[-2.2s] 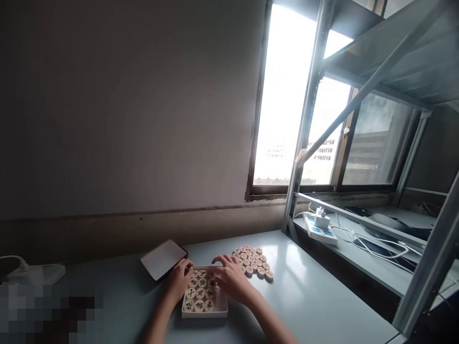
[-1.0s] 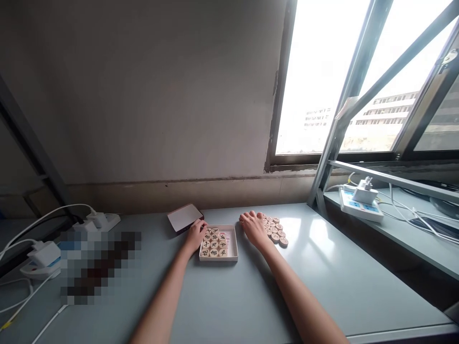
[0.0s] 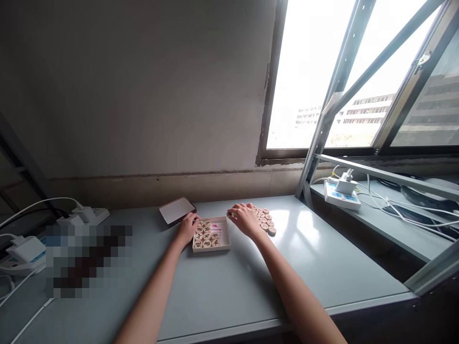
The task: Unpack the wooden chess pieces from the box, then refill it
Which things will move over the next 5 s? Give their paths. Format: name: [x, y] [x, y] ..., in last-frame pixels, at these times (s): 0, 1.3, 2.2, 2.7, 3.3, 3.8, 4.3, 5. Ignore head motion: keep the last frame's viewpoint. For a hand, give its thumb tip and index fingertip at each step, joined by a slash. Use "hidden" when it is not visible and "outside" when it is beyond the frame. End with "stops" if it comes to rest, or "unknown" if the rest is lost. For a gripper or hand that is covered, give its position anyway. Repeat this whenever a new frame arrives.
white open box tray: [212, 235] [213, 235] [212, 236] [211, 242] [207, 252] stops
round wooden chess piece: [216, 243] [216, 243] [237, 224] [239, 220] hidden hidden hidden hidden
round wooden chess piece: [215, 236] [238, 219] hidden hidden hidden hidden hidden hidden
round wooden chess piece: hidden [208, 226] [208, 226] [208, 226] [209, 236] [209, 236] [228, 218] hidden
left hand: [198, 219]/[201, 221] [198, 219]/[202, 221] [198, 219]/[201, 221] [201, 223]/[203, 224] stops
right hand: [229, 215]/[229, 215] [238, 220]/[235, 220] [236, 231]/[236, 226] [239, 227]/[235, 223] [213, 239]/[204, 230] [211, 240]/[208, 232] [226, 217]/[228, 216] [216, 230]/[211, 223]

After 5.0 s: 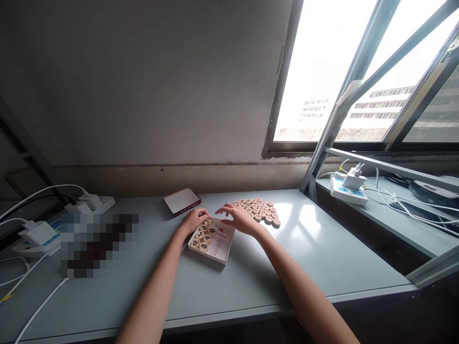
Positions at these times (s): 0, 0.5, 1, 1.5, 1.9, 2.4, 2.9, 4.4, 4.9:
round wooden chess piece: [212, 230] [217, 226] [216, 225] [229, 214] [236, 207] hidden hidden hidden hidden
round wooden chess piece: [207, 239] [207, 239] [207, 239] [207, 239] [207, 239] [207, 234] [219, 217] hidden hidden
round wooden chess piece: [204, 247] [204, 247] [204, 247] [204, 247] [204, 247] [204, 247] [204, 247] [235, 215] hidden
right hand: [222, 221]/[216, 213] [219, 223]/[218, 223] [212, 230]/[213, 223] [227, 213]/[228, 211] [237, 208]/[237, 210] [209, 238]/[205, 233] [218, 222]/[219, 218] [235, 218]/[232, 217] [218, 227]/[212, 221]

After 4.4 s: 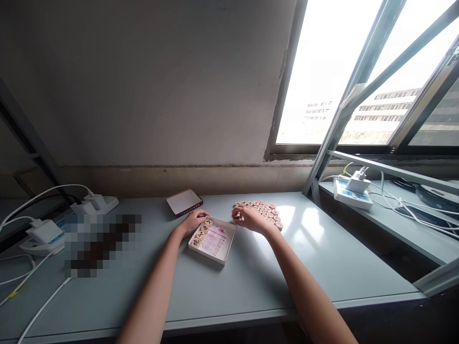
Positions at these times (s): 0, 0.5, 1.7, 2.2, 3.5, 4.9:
white open box tray: [212, 241] [210, 248] stops
round wooden chess piece: [209, 223] [213, 227] [224, 213] hidden hidden hidden
round wooden chess piece: [204, 228] [204, 228] [204, 228] [205, 232] [232, 218] hidden
round wooden chess piece: [199, 235] [199, 235] [199, 235] [199, 235] [199, 235] [209, 230]
right hand: [236, 220]/[233, 219] [219, 229]/[213, 223] [223, 216]/[223, 210] [216, 229]/[212, 224] [228, 216]/[228, 210] [211, 232]/[206, 230]

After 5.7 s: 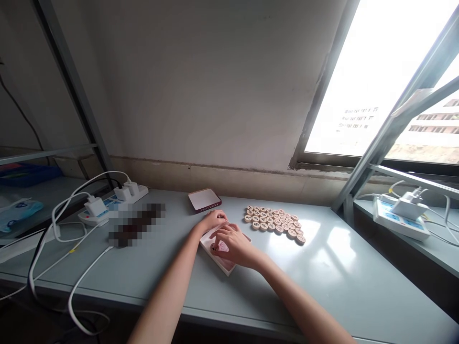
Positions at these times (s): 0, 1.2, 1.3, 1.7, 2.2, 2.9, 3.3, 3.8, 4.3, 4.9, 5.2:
white open box tray: [223, 249] [225, 247] [225, 248] [224, 243] [222, 230] [222, 230] [224, 233] [226, 236] stops
folded red-and-white chessboard sheet: [224, 248] [224, 248] [224, 248] [230, 245] [258, 250] [260, 264] [261, 259] [228, 231] [224, 234] [224, 235] [230, 248]
round wooden chess piece: [214, 247] [247, 223] hidden hidden hidden hidden hidden hidden hidden hidden hidden
left hand: [224, 222]/[227, 225] [224, 221]/[227, 224] [224, 221]/[227, 224] [222, 217]/[225, 219] [214, 211]/[217, 212] [210, 201]/[212, 208] [216, 209]/[217, 213] [229, 210]/[226, 214] [227, 227]/[227, 224] [226, 227]/[227, 225] [226, 223]/[227, 220]
right hand: [215, 251]/[214, 249] [241, 226]/[236, 224] [234, 234]/[231, 231] [235, 238]/[230, 234] [256, 243]/[251, 238] [254, 260]/[236, 235] [253, 246]/[239, 233] [235, 223]/[237, 225] [237, 228]/[234, 227] [232, 234]/[230, 232] [245, 218]/[240, 218]

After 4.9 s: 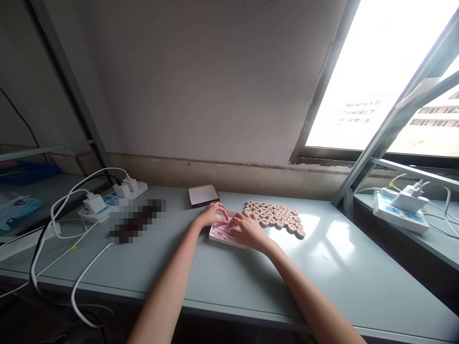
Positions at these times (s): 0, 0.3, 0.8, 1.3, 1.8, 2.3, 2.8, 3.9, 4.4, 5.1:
white open box tray: [228, 231] [229, 231] [225, 236] [227, 240] [233, 243] stops
folded red-and-white chessboard sheet: [224, 230] [232, 243] stops
round wooden chess piece: hidden hidden [245, 215] [245, 217] [231, 226] [227, 225] [226, 222] hidden hidden hidden
round wooden chess piece: hidden hidden hidden hidden [254, 220] [257, 218] [256, 219] [232, 228] hidden hidden
round wooden chess piece: hidden hidden hidden hidden hidden hidden hidden [262, 224] [250, 222] [242, 227]
left hand: [227, 222]/[227, 220] [226, 219]/[227, 215] [222, 215]/[224, 214] [223, 219]/[224, 219] [227, 219]/[230, 219] [229, 231]/[232, 224] [229, 230]/[232, 224] [236, 229]/[232, 223] [235, 229]/[231, 225] [240, 226]/[236, 224]
right hand: [233, 229]/[230, 227] [245, 214]/[241, 213] [249, 218]/[243, 214] [249, 216]/[243, 215] [230, 229]/[227, 229] [253, 221]/[249, 215] [254, 220]/[253, 217] [260, 225]/[258, 219] [249, 225]/[250, 222] [242, 228]/[243, 230]

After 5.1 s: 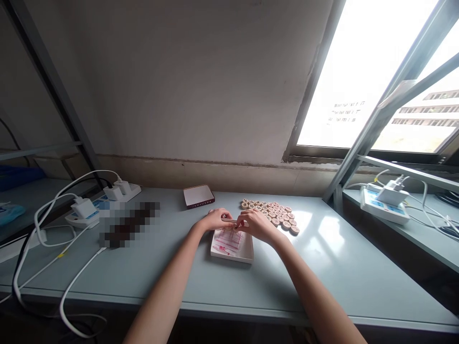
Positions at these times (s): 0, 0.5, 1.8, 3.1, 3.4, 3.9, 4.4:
round wooden chess piece: hidden [267, 221] [246, 227] hidden hidden hidden [247, 226]
left hand: [235, 225]/[232, 223] [235, 228]/[232, 224] [238, 226]/[232, 224] [229, 219]/[226, 223] [226, 220]/[228, 223] [229, 220]/[230, 224] [229, 231]/[232, 222]
right hand: [238, 227]/[238, 228] [266, 228]/[263, 223] [246, 230]/[244, 229] [228, 229]/[225, 227] [224, 230]/[223, 232] [226, 230]/[226, 232] [251, 216]/[243, 209]

